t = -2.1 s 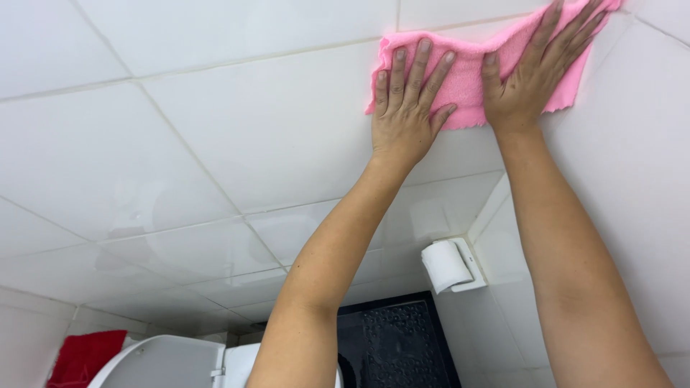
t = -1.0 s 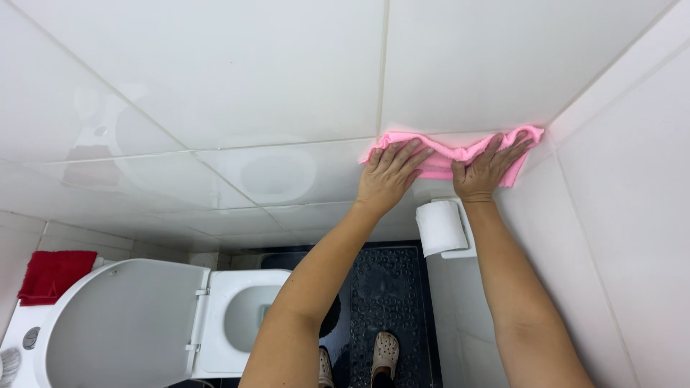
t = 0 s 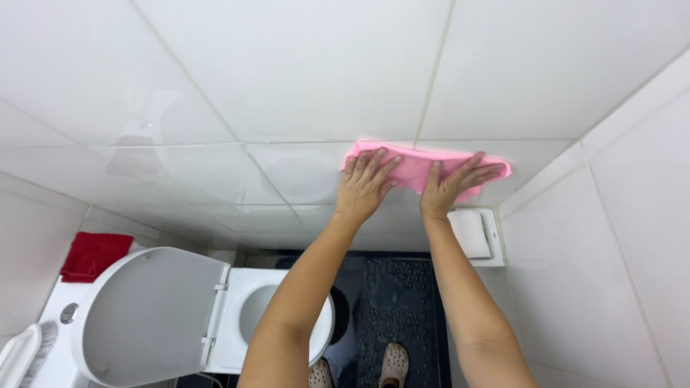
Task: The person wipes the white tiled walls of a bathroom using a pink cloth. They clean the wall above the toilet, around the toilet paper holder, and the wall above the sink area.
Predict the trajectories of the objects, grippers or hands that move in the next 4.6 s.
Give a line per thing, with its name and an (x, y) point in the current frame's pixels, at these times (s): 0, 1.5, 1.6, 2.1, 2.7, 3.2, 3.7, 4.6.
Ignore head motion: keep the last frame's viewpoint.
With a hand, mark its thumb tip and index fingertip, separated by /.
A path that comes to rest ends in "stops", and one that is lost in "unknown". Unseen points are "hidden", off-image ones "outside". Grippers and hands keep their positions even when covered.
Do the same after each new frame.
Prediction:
pink cleaning cloth: (424, 169) (286, 94) (293, 98) (347, 119) (370, 134) (351, 143) (359, 166) (367, 170)
left hand: (395, 183)/(397, 156) (243, 134)/(236, 92) (251, 137)/(244, 99) (312, 147)/(292, 117) (338, 162)/(309, 127) (334, 146)/(286, 124) (342, 176)/(314, 151) (352, 182)/(327, 158)
right hand: (436, 162)/(486, 155) (305, 88)/(328, 39) (322, 99)/(338, 49) (340, 110)/(362, 52) (371, 137)/(402, 91) (359, 143)/(387, 114) (365, 166)/(388, 146) (366, 167)/(392, 141)

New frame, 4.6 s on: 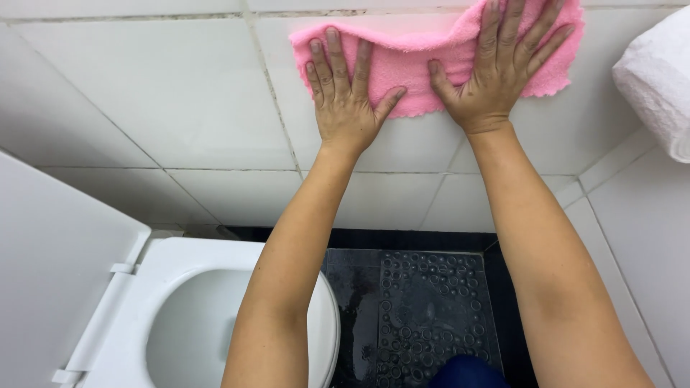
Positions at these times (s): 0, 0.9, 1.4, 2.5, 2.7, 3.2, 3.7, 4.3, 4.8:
pink cleaning cloth: (433, 63) (477, 112) (449, 148) (377, 141) (408, 162) (472, 182) (386, 181) (281, 86) hidden
left hand: (405, 88)/(363, 39) (446, 131)/(432, 85) (418, 157)/(427, 129) (353, 159)/(336, 124) (382, 176)/(374, 146) (424, 190)/(445, 169) (360, 186)/(385, 168) (223, 106)/(231, 58) unknown
right hand: (431, 62)/outside (483, 114)/(550, 80) (450, 155)/(509, 137) (383, 149)/(401, 109) (413, 173)/(436, 144) (467, 192)/(520, 172) (381, 195)/(429, 195) (295, 105)/(359, 62) unknown

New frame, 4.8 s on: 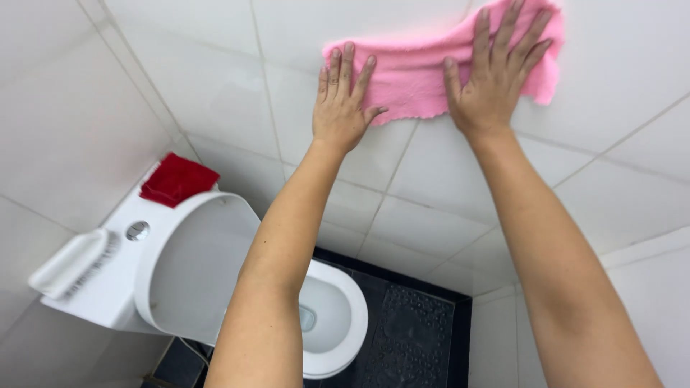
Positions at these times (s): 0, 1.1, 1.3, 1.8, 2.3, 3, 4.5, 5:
pink cleaning cloth: (440, 73) outside outside outside outside (363, 49) (364, 40) outside
left hand: (388, 110)/(374, 56) outside outside outside outside (336, 50)/outside (335, 43)/outside outside
right hand: (448, 60)/(487, 7) outside outside outside (301, 1)/outside (381, 74)/(404, 26) (378, 76)/(418, 34) outside

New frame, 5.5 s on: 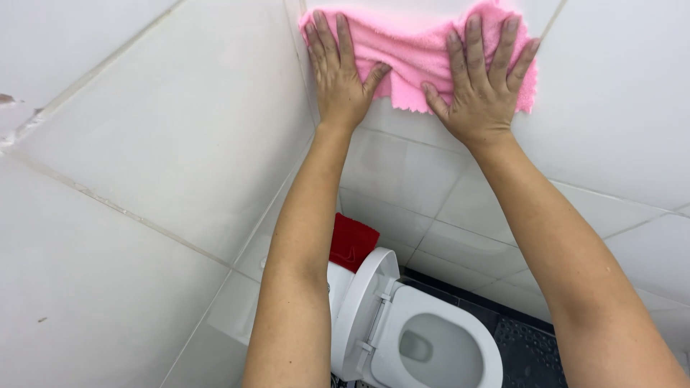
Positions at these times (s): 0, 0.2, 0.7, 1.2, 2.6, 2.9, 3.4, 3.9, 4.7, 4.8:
pink cleaning cloth: (415, 65) (424, 95) (444, 143) (528, 177) (409, 168) (473, 193) (664, 222) outside outside outside
left hand: (394, 67)/(340, 15) (397, 103)/(349, 55) (422, 152)/(375, 121) (501, 187)/(450, 159) (388, 166)/(349, 164) (448, 193)/(404, 190) (633, 230)/(561, 205) outside outside outside
right hand: (425, 83)/(454, 28) (434, 115)/(455, 67) (465, 158)/(472, 123) (545, 195)/(558, 161) (426, 174)/(406, 152) (488, 203)/(474, 181) (674, 242)/outside outside outside outside

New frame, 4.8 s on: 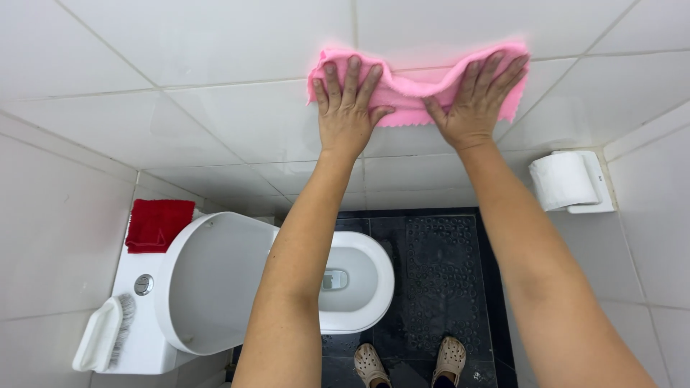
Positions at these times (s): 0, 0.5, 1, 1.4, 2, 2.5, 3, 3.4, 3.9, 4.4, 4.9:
pink cleaning cloth: (418, 92) (502, 106) (591, 98) (578, 95) (529, 130) (512, 147) (491, 162) (433, 159) (400, 166) (370, 173) (342, 179)
left hand: (394, 109)/(378, 64) (457, 129)/(465, 89) (545, 101)/(584, 69) (536, 113)/(594, 76) (505, 144)/(519, 119) (489, 160)/(496, 140) (471, 170)/(480, 155) (413, 169)/(420, 149) unknown
right hand: (427, 100)/(474, 64) (524, 121)/(571, 84) (605, 109)/(680, 84) (589, 104)/(649, 103) (531, 134)/(586, 126) (517, 146)/(563, 138) (492, 166)/(530, 159) (435, 162)/(471, 154) unknown

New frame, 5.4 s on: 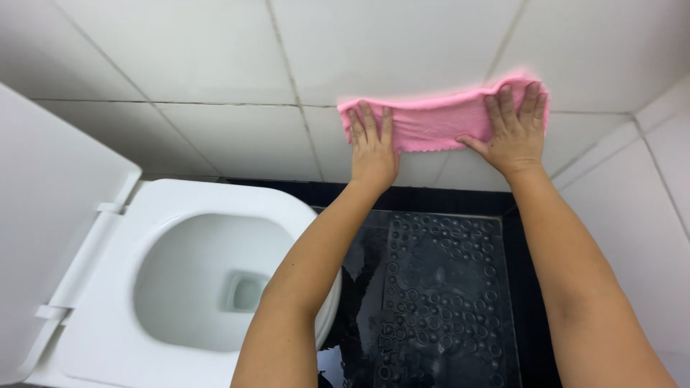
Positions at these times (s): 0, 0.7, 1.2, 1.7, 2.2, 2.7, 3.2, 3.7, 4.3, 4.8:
pink cleaning cloth: (444, 121) (483, 134) (412, 70) hidden hidden hidden hidden hidden hidden hidden
left hand: (400, 151)/(385, 107) (451, 141)/(488, 122) (371, 84)/(407, 44) unknown
right hand: (461, 141)/(487, 94) (477, 152)/(527, 157) (438, 88)/(430, 75) unknown

